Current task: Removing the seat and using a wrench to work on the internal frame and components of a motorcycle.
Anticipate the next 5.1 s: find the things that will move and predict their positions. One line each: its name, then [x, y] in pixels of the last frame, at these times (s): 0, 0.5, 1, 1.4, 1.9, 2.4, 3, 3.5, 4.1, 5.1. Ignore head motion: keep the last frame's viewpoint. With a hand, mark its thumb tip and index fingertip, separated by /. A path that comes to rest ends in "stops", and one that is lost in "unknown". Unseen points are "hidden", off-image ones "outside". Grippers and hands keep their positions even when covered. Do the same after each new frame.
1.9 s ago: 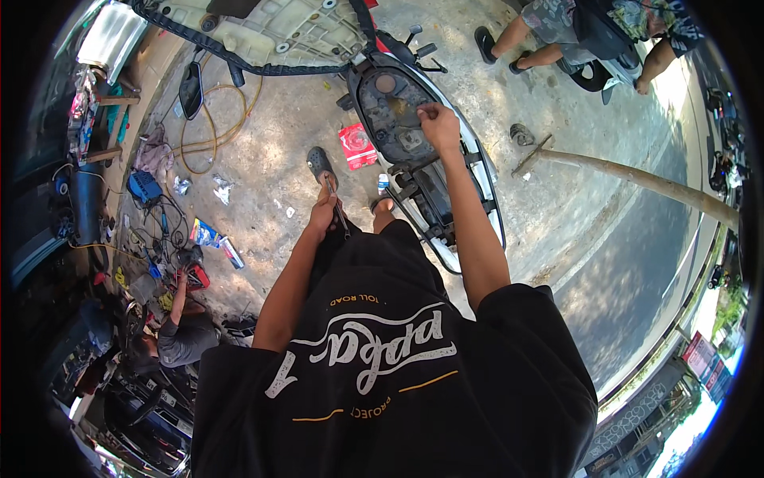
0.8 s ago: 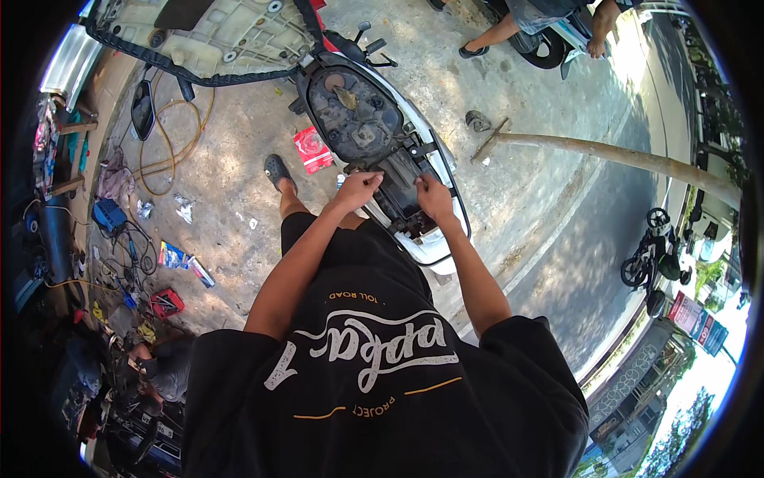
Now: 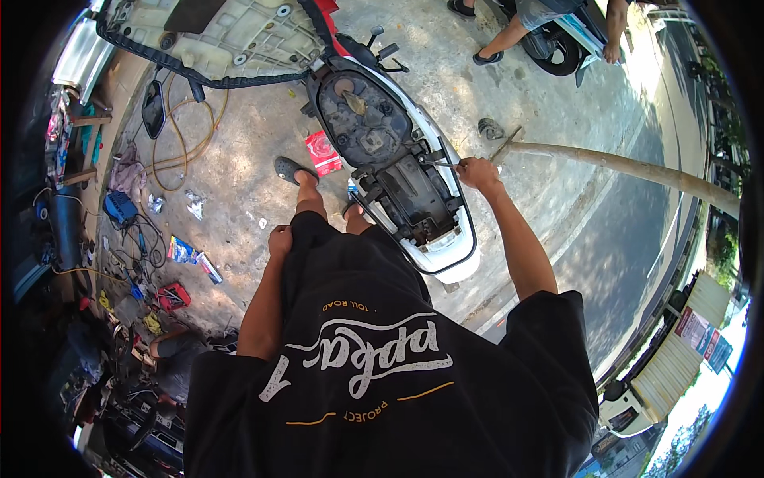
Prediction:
metal double-ended ring wrench: hidden hidden hidden [389, 197] [391, 188] hidden hidden hidden hidden [354, 173]
left hand: [290, 226]/[290, 227] [309, 200]/[312, 202] [301, 199]/[309, 200] [388, 172]/[387, 184] [389, 170]/[396, 170] [275, 219]/[279, 217] [285, 236]/[285, 234] [294, 224]/[292, 223] [296, 208]/[294, 209] [354, 149]/[347, 156]
right hand: [456, 165]/[461, 165] [418, 131]/[416, 132] [436, 177]/[438, 171] [401, 213]/[409, 196] [402, 196]/[391, 197] [451, 199]/[450, 196] [447, 178]/[447, 178] [443, 177]/[446, 176] [403, 137]/[405, 133] [376, 194]/[382, 187]

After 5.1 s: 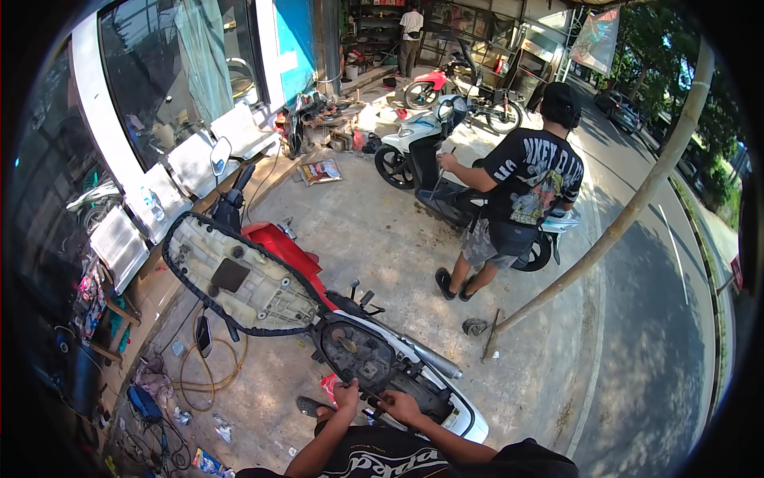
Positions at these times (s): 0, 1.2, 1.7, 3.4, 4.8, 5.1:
metal double-ended ring wrench: [362, 396] hidden hidden hidden [405, 395] [403, 394]
left hand: [358, 378]/[354, 384] [329, 418]/[334, 419] [329, 419]/[333, 420] [331, 414]/[332, 412] [401, 347]/[404, 340] [400, 346]/[403, 339]
right hand: [380, 404]/[384, 399] [433, 388]/[437, 389] [432, 380]/[437, 382] [428, 409]/[426, 413] [403, 401]/[401, 405] [400, 400]/[397, 405]

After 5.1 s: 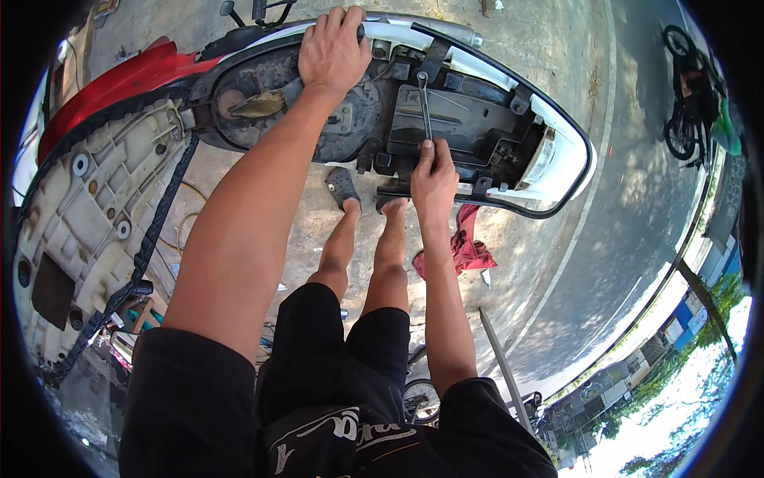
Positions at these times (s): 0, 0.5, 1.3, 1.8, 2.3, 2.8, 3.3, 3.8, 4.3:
metal double-ended ring wrench: [427, 124] [483, 100] [445, 122] [482, 86] [461, 74] [416, 79] stops
right hand: [432, 141]/[428, 149] [494, 100]/[504, 102] [455, 138]/[455, 147] [501, 85]/[509, 84] [452, 94]/[458, 92] [432, 84]/[436, 74] [438, 84]/[435, 70] [433, 81]/[434, 72] [440, 82]/[439, 71]

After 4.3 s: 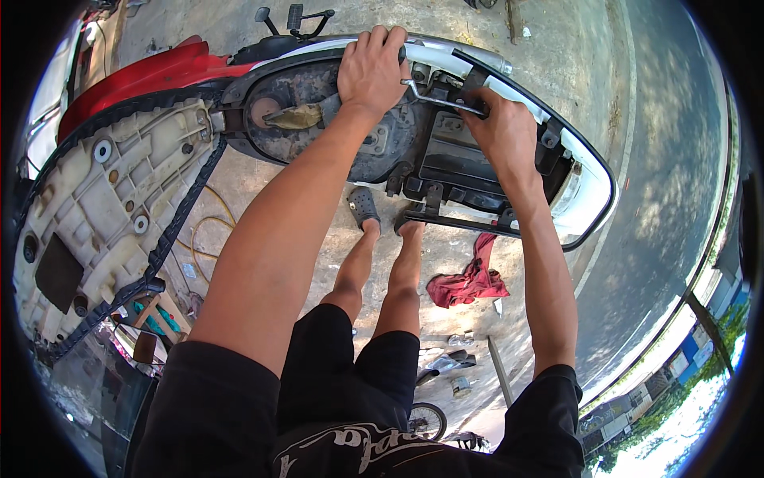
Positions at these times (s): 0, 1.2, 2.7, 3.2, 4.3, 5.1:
metal double-ended ring wrench: [454, 104] [444, 110] [443, 100] [451, 102] [517, 157] [509, 155]
right hand: [474, 111]/[474, 99] [467, 115]/[472, 104] [463, 109]/[471, 101] [463, 111]/[473, 108] [515, 166]/[491, 167] [507, 164]/[478, 168]

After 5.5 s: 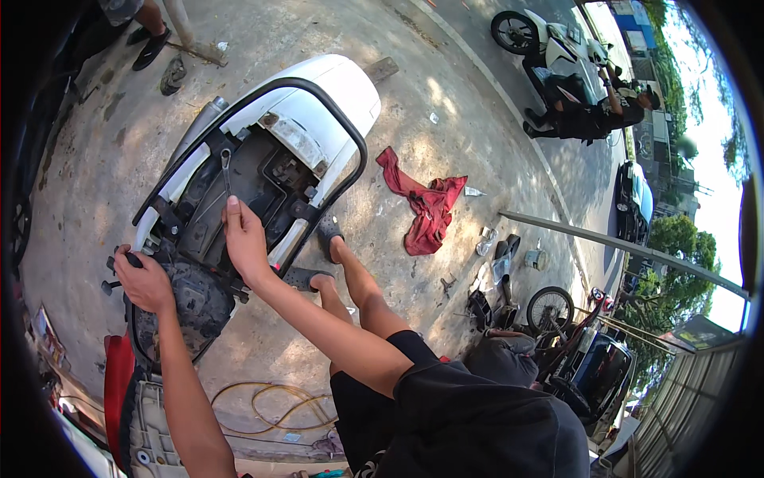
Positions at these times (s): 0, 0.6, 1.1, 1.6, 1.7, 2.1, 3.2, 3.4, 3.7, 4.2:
metal double-ended ring wrench: [228, 189] [237, 188] [249, 182] [248, 183] [253, 179] [268, 162] [246, 186] [247, 188] [252, 183] [271, 146]
right hand: [235, 197]/[229, 222] [240, 196]/[242, 211] [247, 191]/[250, 211] [248, 194]/[253, 221] [253, 189]/[260, 212] [274, 167]/[290, 176] [247, 198]/[243, 212] [247, 197]/[241, 213] [254, 194]/[254, 207] [279, 144]/[283, 136]

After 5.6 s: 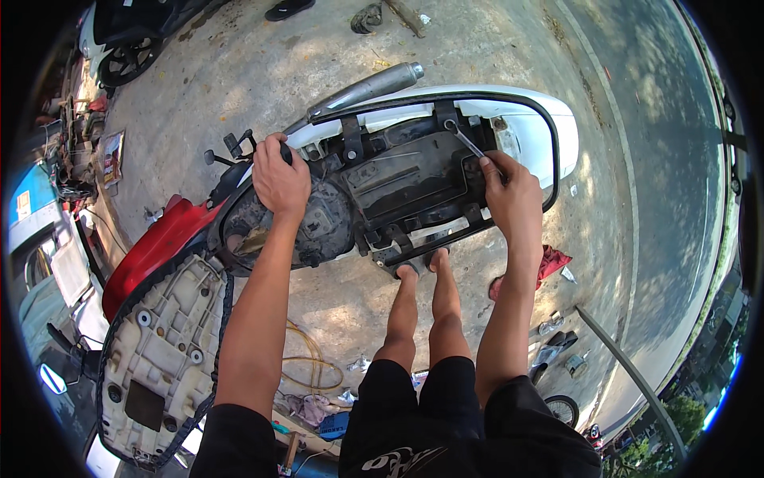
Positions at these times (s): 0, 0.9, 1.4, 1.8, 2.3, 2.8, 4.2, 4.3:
metal double-ended ring wrench: [476, 151] [459, 135] [439, 141] [437, 144] [390, 195] [410, 170] [496, 139] [497, 138]
right hand: [491, 160]/[490, 160] [460, 132]/[464, 123] [459, 130]/[456, 118] [452, 153]/[450, 145] [394, 196]/[391, 188] [416, 165]/[414, 161] [498, 140]/[492, 134] [498, 137]/[492, 132]

